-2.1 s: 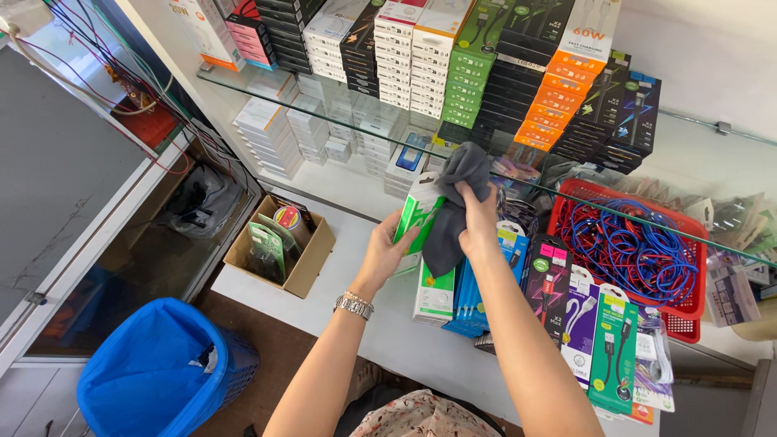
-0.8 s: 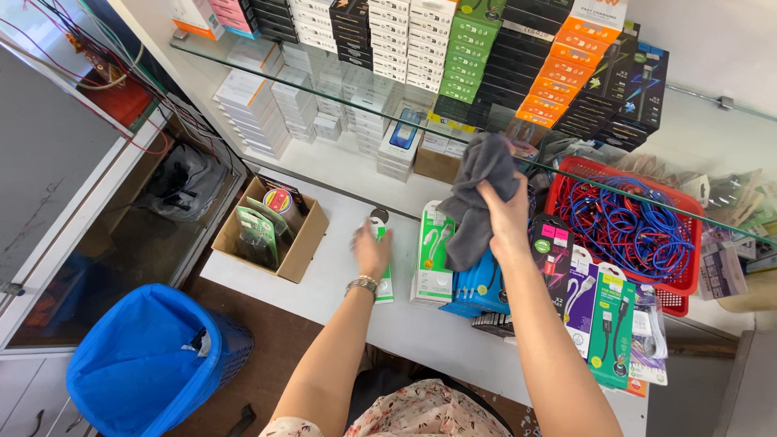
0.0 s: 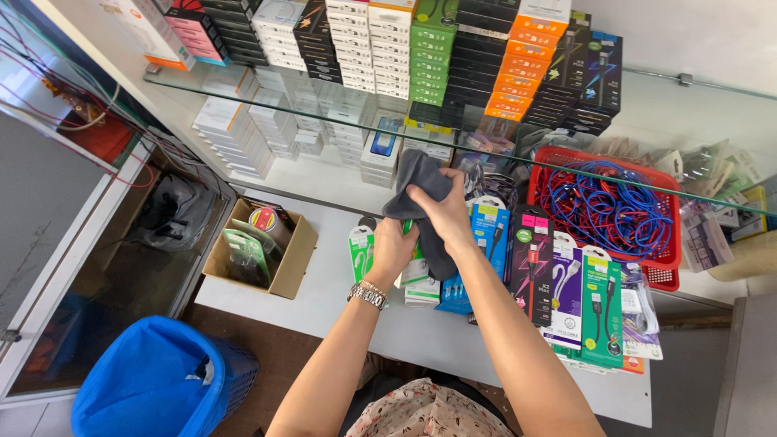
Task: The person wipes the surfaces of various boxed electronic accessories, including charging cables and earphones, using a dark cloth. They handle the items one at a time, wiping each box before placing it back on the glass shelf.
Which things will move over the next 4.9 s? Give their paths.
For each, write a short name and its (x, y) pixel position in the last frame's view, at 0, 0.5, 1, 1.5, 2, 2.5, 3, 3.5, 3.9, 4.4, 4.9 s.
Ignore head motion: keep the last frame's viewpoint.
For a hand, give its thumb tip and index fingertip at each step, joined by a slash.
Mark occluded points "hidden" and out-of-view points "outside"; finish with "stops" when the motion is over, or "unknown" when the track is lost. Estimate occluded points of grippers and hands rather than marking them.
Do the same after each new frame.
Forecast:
dark grey cloth: (422, 200) (437, 188) (409, 234) (460, 211) (495, 208) (422, 200) (417, 193) (430, 189) (413, 233) (453, 206) (479, 199)
green and white cable box: (410, 243) (395, 222) (318, 179) (364, 268) (356, 270) stops
green and white cable box: hidden (416, 267) (416, 267) (416, 267) (419, 242) (400, 251) (338, 241) (383, 239) (321, 186) (352, 259) (353, 258)
left hand: (419, 224)/(410, 209) (410, 209)/(397, 193) (321, 164)/(314, 154) (367, 249)/(349, 238) (430, 243)/(400, 228) (418, 227)/(408, 208) (398, 217)/(393, 195) (400, 202)/(405, 189) (321, 165)/(324, 155) (357, 241)/(343, 235) (428, 244)/(402, 228)
right hand: (411, 191)/(434, 179) (438, 168)/(454, 161) (412, 214)/(422, 201) (475, 186)/(480, 182) (522, 180)/(520, 174) (416, 191)/(435, 176) (414, 174)/(427, 171) (431, 185)/(435, 180) (414, 221)/(428, 205) (464, 177)/(468, 175) (504, 168)/(503, 162)

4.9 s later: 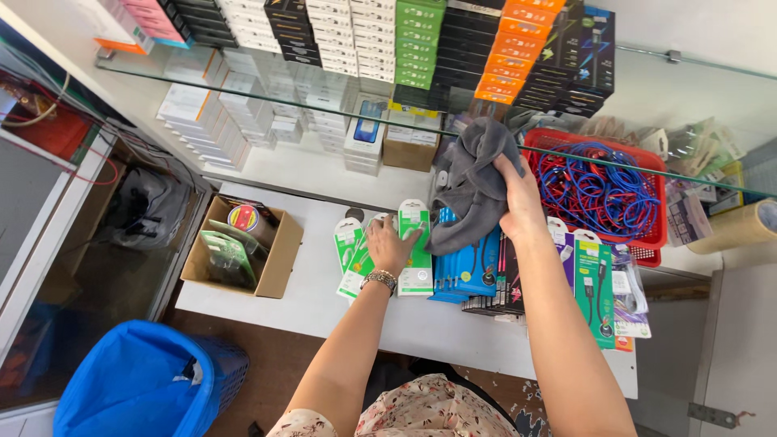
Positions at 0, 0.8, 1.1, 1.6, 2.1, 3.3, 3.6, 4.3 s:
dark grey cloth: (474, 185) (411, 187) (417, 173) (432, 201) (456, 193) (470, 196) (462, 194) (436, 186)
green and white cable box: (414, 246) (384, 199) (385, 206) (352, 175) (369, 252) (355, 250) stops
green and white cable box: hidden (415, 257) (415, 257) (415, 257) (415, 257) (415, 257) (412, 222) (402, 229)
left hand: (419, 231)/(392, 216) (395, 213)/(390, 191) (393, 199)/(385, 182) (355, 161)/(337, 144) (378, 236)/(356, 208) (417, 243)/(392, 233) (411, 225)/(399, 212) (407, 227)/(399, 205)
right hand: (499, 152)/(497, 145) (408, 169)/(421, 161) (415, 161)/(423, 154) (443, 176)/(452, 172) (473, 171)/(481, 168) (496, 164)/(501, 164) (488, 165)/(485, 156) (435, 168)/(439, 155)

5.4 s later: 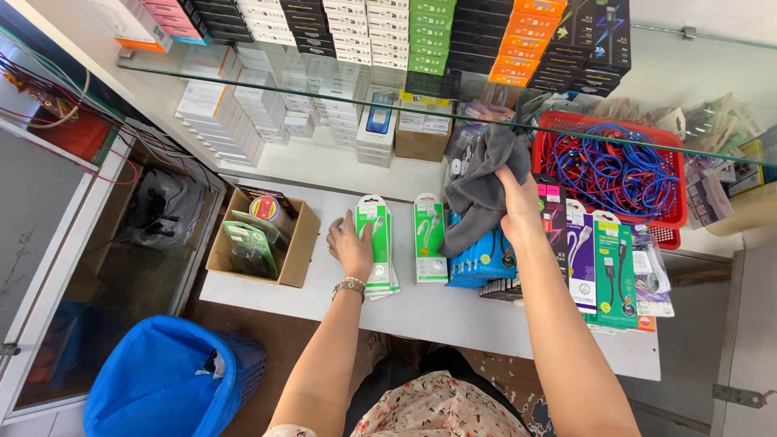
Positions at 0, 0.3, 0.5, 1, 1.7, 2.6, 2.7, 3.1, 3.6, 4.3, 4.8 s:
dark grey cloth: (482, 186) (480, 189) (480, 194) (453, 184) (422, 194) (464, 191) (467, 191) (463, 197) (465, 198) (443, 179) (442, 178)
green and white cable box: (430, 239) (430, 239) (451, 215) (478, 178) (412, 177) (374, 237) stops
green and white cable box: hidden hidden hidden (436, 242) (436, 242) (436, 242) (436, 242) (436, 242) (449, 222) (443, 194) (412, 203)
left hand: (369, 226)/(350, 211) (439, 236)/(419, 202) (444, 243)/(403, 207) (429, 213)/(424, 189) (402, 182)/(394, 156) (373, 225)/(349, 204) (380, 219)/(358, 194) (430, 241)/(407, 226) (433, 250)/(408, 232) (419, 210)/(409, 187) (407, 213)/(399, 197)
right hand: (498, 160)/(500, 150) (495, 167)/(492, 157) (495, 172)/(492, 162) (455, 169)/(457, 152) (419, 183)/(415, 170) (471, 168)/(471, 161) (472, 169)/(471, 162) (464, 180)/(464, 171) (466, 183)/(466, 176) (438, 171)/(441, 156) (432, 170)/(428, 164)

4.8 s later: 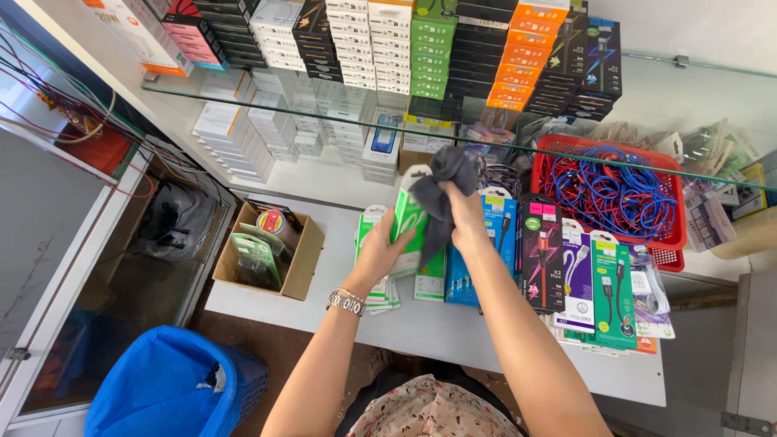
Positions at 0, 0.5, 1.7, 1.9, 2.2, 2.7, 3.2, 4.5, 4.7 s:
dark grey cloth: (443, 197) (418, 235) (416, 234) (442, 235) (448, 226) (458, 211) (470, 210) (436, 179) (421, 205)
green and white cable box: (409, 221) (368, 194) (368, 194) (373, 229) (375, 247) (380, 261) stops
green and white cable box: (430, 277) (430, 277) (430, 277) (430, 277) (430, 277) (430, 277) (443, 240) (421, 210) (406, 164)
left hand: (409, 230)/(402, 215) (345, 180)/(347, 177) (335, 171)/(345, 168) (352, 187)/(342, 185) (364, 216)/(354, 206) (388, 221)/(378, 201) (431, 266)/(409, 249) (418, 218)/(410, 197) (388, 177)/(384, 158)
right hand: (433, 189)/(431, 183) (411, 230)/(417, 211) (407, 238)/(412, 223) (437, 219)/(444, 210) (446, 209)/(448, 204) (457, 195)/(457, 189) (469, 194)/(468, 189) (435, 177)/(435, 166) (407, 210)/(409, 192)

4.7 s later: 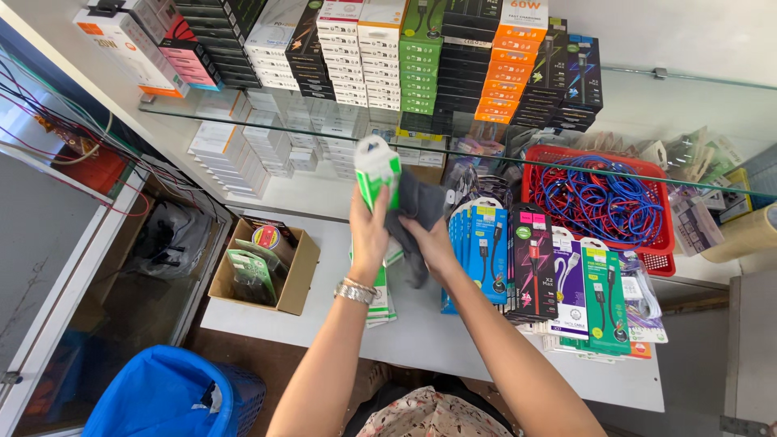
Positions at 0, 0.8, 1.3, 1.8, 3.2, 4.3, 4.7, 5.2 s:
dark grey cloth: (416, 216) (427, 207) (392, 199) (423, 207) (422, 221) (416, 266) (421, 257) (421, 257)
green and white cable box: (379, 192) (360, 183) (387, 184) (411, 214) (416, 181) (356, 221) (354, 242) (356, 264)
left hand: (384, 190)/(379, 172) (327, 168)/(332, 154) (350, 181)/(384, 172) (357, 180)/(388, 174) (336, 163)/(352, 155) (331, 191)/(333, 191) (365, 219)/(357, 213) (372, 250)/(378, 260)
right hand: (403, 221)/(405, 204) (418, 212)/(421, 195) (389, 228)/(397, 195) (411, 209)/(414, 192) (415, 218)/(415, 200) (407, 247)/(430, 225) (381, 250)/(383, 229) (382, 267)/(383, 268)

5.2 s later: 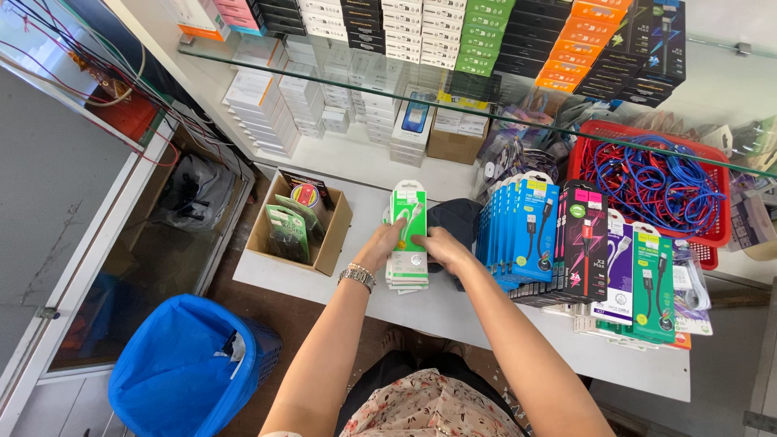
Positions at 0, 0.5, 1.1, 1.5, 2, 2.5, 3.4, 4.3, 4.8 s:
green and white cable box: (409, 228) (409, 195) (405, 194) (450, 158) (608, 121) (712, 90) (670, 63) (699, 61) (699, 61)
left hand: (404, 219)/(407, 231) (405, 220)/(383, 179) (397, 227)/(385, 191) (438, 203)/(429, 163) (572, 164)/(564, 137) (669, 117)/(652, 117) (631, 124)/(626, 120) (572, 169)/(580, 156) (439, 204)/(443, 190)
right hand: (413, 237)/(412, 239) (416, 218)/(421, 190) (414, 223)/(419, 199) (457, 207)/(466, 175) (596, 178)/(591, 164) (711, 130)/(686, 136) (671, 90)/(661, 103) (611, 138)/(612, 131) (464, 179)/(462, 172)

